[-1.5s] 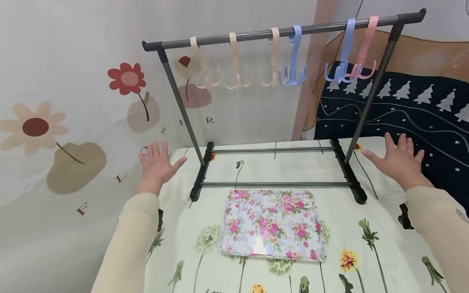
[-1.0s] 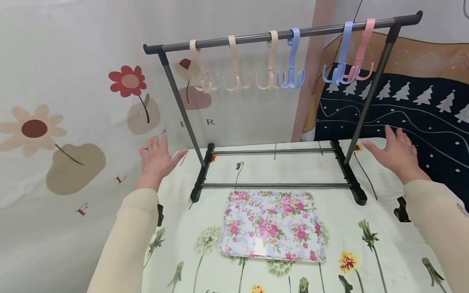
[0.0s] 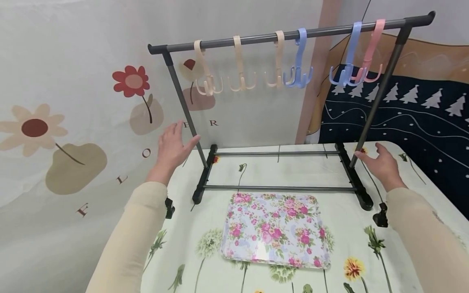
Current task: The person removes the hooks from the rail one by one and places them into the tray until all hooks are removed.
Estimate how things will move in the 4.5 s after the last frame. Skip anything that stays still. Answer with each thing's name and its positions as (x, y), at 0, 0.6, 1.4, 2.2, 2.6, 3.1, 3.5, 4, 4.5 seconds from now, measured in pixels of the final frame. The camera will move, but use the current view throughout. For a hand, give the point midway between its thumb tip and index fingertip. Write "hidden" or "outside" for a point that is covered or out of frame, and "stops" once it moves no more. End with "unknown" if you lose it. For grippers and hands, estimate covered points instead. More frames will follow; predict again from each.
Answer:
left hand: (183, 128) (190, 125) (194, 123) (186, 97) (189, 77) (193, 65) (196, 65) (199, 64) (200, 65)
right hand: (365, 147) (355, 156) (347, 164) stops

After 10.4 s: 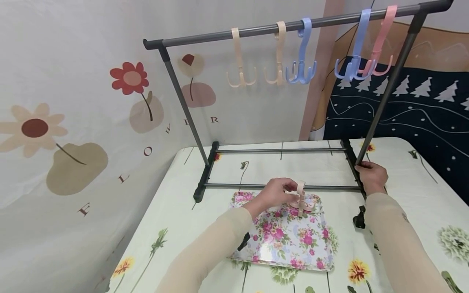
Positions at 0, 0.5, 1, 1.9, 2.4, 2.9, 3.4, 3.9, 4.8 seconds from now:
left hand: (294, 195) (282, 173) (264, 145) (235, 112) (228, 88) (228, 62) (228, 53) (232, 53) (233, 57)

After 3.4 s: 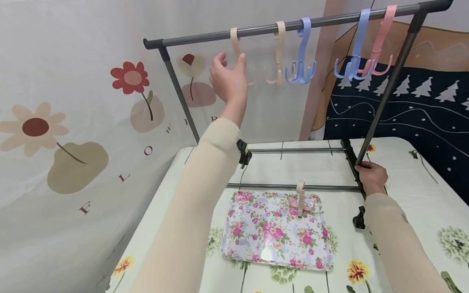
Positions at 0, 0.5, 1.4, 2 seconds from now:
beige plastic multi-prong hook: (239, 59) (239, 59) (239, 59) (235, 49)

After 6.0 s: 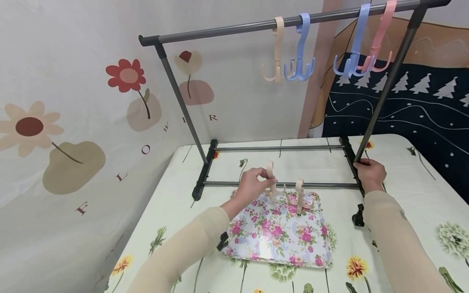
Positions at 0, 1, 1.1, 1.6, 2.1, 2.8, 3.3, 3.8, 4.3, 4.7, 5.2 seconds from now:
beige plastic multi-prong hook: (271, 181) (277, 197) stops
left hand: (268, 181) (274, 196) (274, 197) (273, 193) (270, 184) (256, 137) (252, 109) (258, 84) (266, 56) (268, 45) (273, 48)

